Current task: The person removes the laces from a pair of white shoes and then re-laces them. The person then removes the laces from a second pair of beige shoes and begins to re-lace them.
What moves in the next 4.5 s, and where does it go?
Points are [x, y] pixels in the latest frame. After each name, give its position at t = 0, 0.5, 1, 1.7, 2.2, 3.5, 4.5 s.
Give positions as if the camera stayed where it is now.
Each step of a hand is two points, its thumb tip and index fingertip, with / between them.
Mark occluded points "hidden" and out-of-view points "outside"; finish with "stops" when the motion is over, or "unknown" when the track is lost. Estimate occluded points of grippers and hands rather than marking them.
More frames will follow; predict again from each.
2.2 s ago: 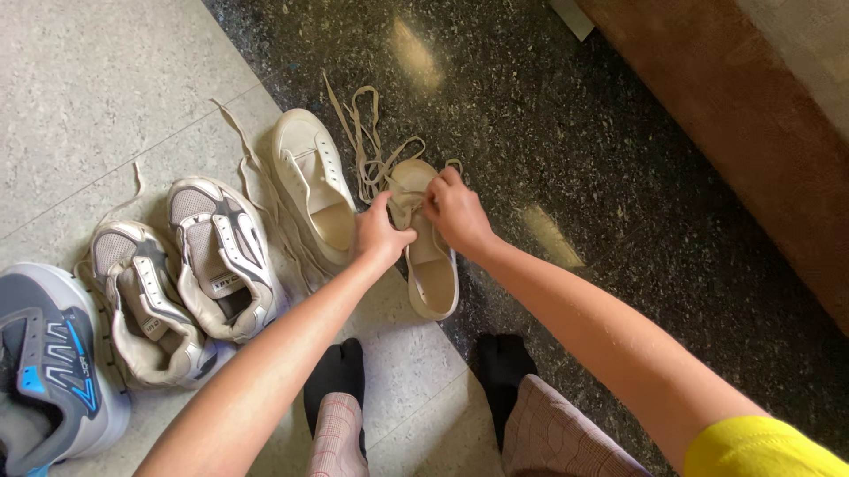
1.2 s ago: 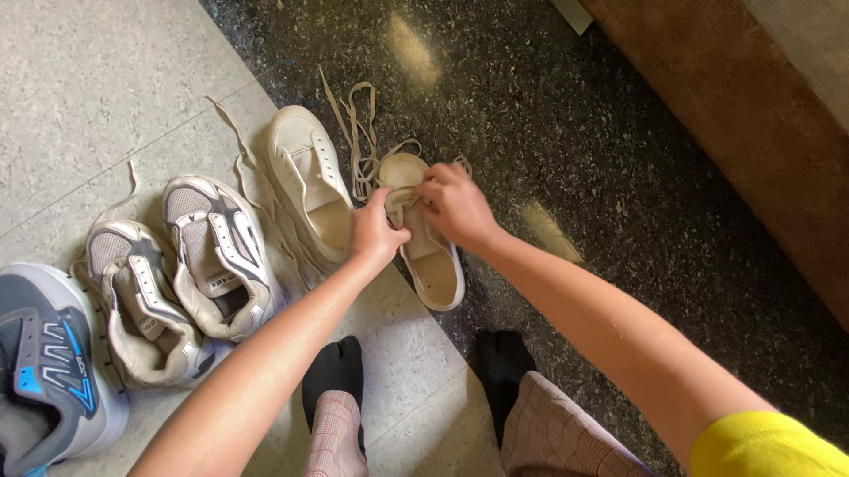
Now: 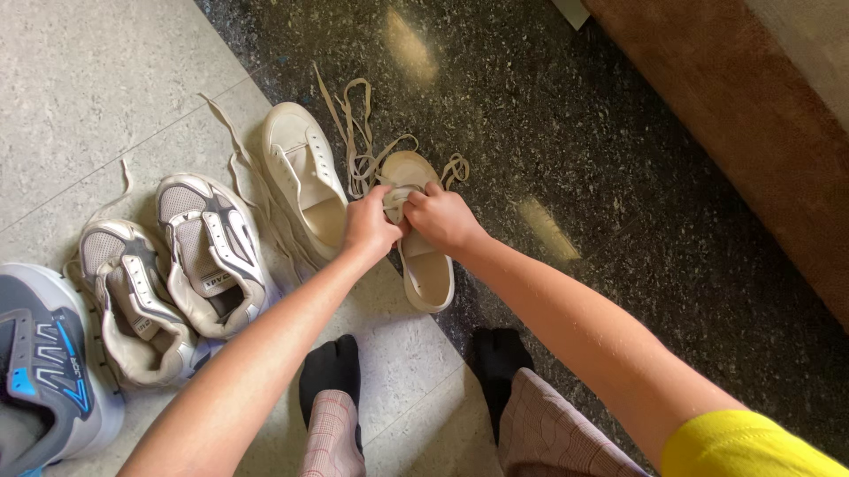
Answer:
beige shoelace: [401, 193] [411, 193] [422, 192] [432, 143] [433, 144] [380, 166] [398, 141]
left hand: [402, 226]/[390, 188] [405, 218]/[392, 202] [407, 219]/[397, 203] [412, 213]/[413, 195] [415, 195]/[410, 188] [346, 96]/[338, 79] [404, 190]/[407, 187]
right hand: [420, 219]/[418, 212] [428, 192]/[440, 183] [444, 177]/[447, 187] [453, 168]/[462, 159] [425, 244]/[445, 210] [421, 236]/[440, 220] [423, 248]/[433, 203]

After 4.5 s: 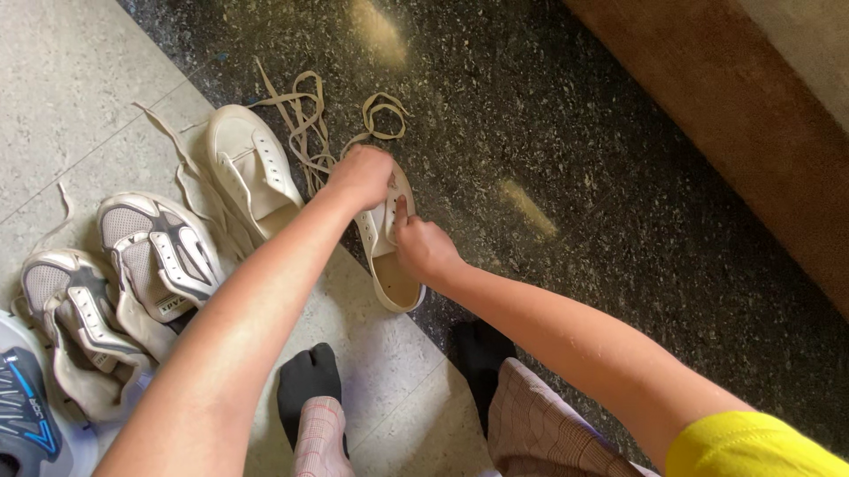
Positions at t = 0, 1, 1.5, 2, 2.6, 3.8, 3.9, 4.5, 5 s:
beige shoelace: [366, 134] [374, 107] [376, 99] [375, 100] [376, 105] [368, 113] [367, 114] [335, 116] [333, 112]
left hand: [378, 184]/[381, 181] [377, 147]/[381, 157] [381, 157]/[390, 154] [377, 161]/[382, 169] [342, 101]/[352, 97] unknown

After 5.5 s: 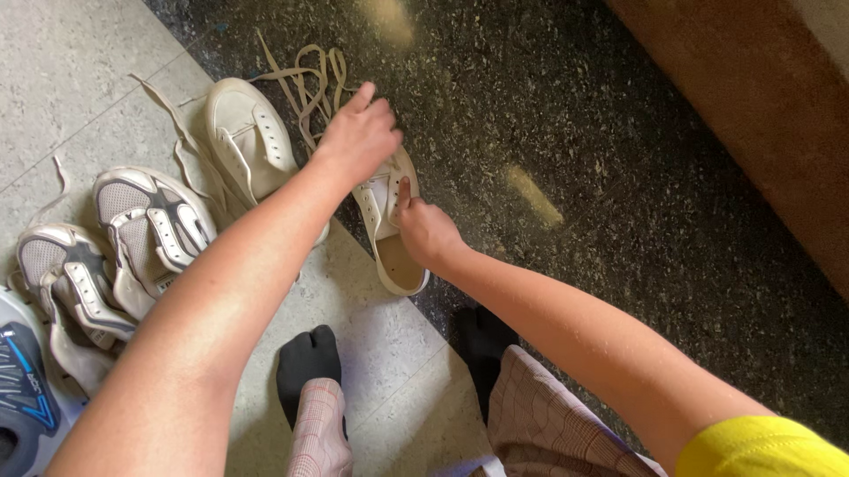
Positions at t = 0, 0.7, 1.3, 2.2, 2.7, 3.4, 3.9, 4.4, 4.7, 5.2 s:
beige shoelace: [337, 87] [336, 88] [358, 101] [355, 81] [394, 141] [400, 163] [359, 166] [314, 118] [355, 161] [328, 89]
left hand: [372, 143]/[374, 145] [383, 142]/[383, 136] [331, 147]/[360, 140] [285, 87]/[286, 74] [310, 136]/[310, 135] [355, 161]/[353, 160] [316, 99]/[316, 103] [236, 5]/outside [353, 169]/[351, 157] [301, 45]/[298, 52]
right hand: [412, 224]/[412, 178] [410, 226]/[411, 178] [402, 236]/[416, 182] [410, 94]/[407, 100] [473, 13]/[476, 22] [389, 212]/[417, 180] [391, 218]/[425, 162] stops

